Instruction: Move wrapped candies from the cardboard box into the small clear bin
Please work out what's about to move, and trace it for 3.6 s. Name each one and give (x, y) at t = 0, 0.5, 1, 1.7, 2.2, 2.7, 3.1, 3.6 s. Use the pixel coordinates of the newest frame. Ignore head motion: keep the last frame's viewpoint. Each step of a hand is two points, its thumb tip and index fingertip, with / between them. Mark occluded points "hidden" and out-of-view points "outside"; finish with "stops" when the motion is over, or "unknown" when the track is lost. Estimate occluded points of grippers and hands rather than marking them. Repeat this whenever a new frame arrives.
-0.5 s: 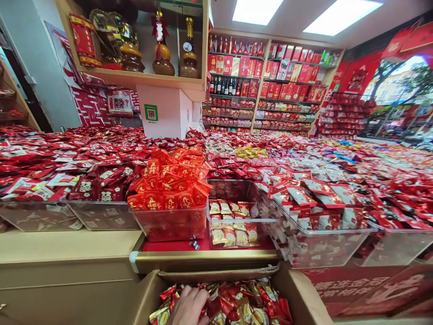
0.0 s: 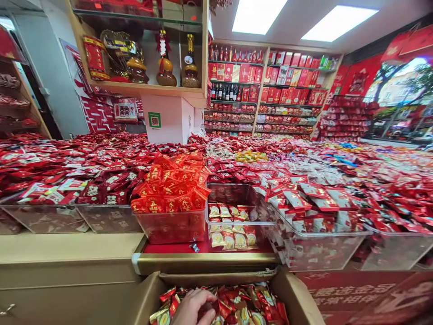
red and gold wrapped candy: hidden hidden (223, 311) (222, 310) (212, 299) (214, 304) (214, 302) (216, 307)
left hand: (210, 314)/(217, 306) (215, 310)/(220, 303) (223, 313)/(220, 289) (218, 300)/(218, 311) (215, 300)/(208, 274) (209, 293)/(211, 296) (208, 290)/(208, 292) (211, 296)/(212, 291)

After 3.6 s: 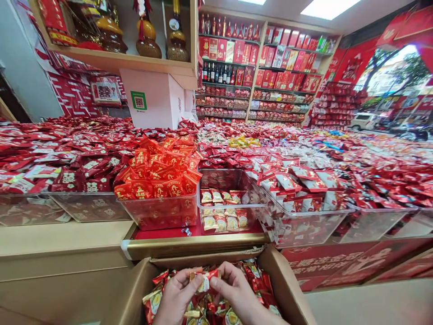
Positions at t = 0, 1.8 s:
right hand: (211, 277)/(217, 277) (235, 205)/(235, 205)

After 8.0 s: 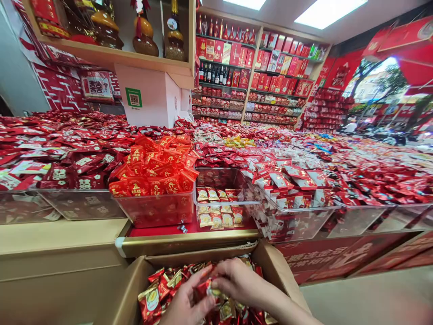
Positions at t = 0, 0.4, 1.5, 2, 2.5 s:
red and gold wrapped candy: (210, 288) (205, 283) (213, 269) (231, 196) (230, 195)
left hand: (209, 291)/(213, 268) (203, 271)/(211, 266) (203, 280)/(200, 261) (199, 274)/(200, 263) (200, 277)/(202, 268)
right hand: (216, 283)/(213, 291) (206, 270)/(206, 281) (215, 254)/(212, 256) (234, 201)/(229, 201) (229, 210)/(230, 211)

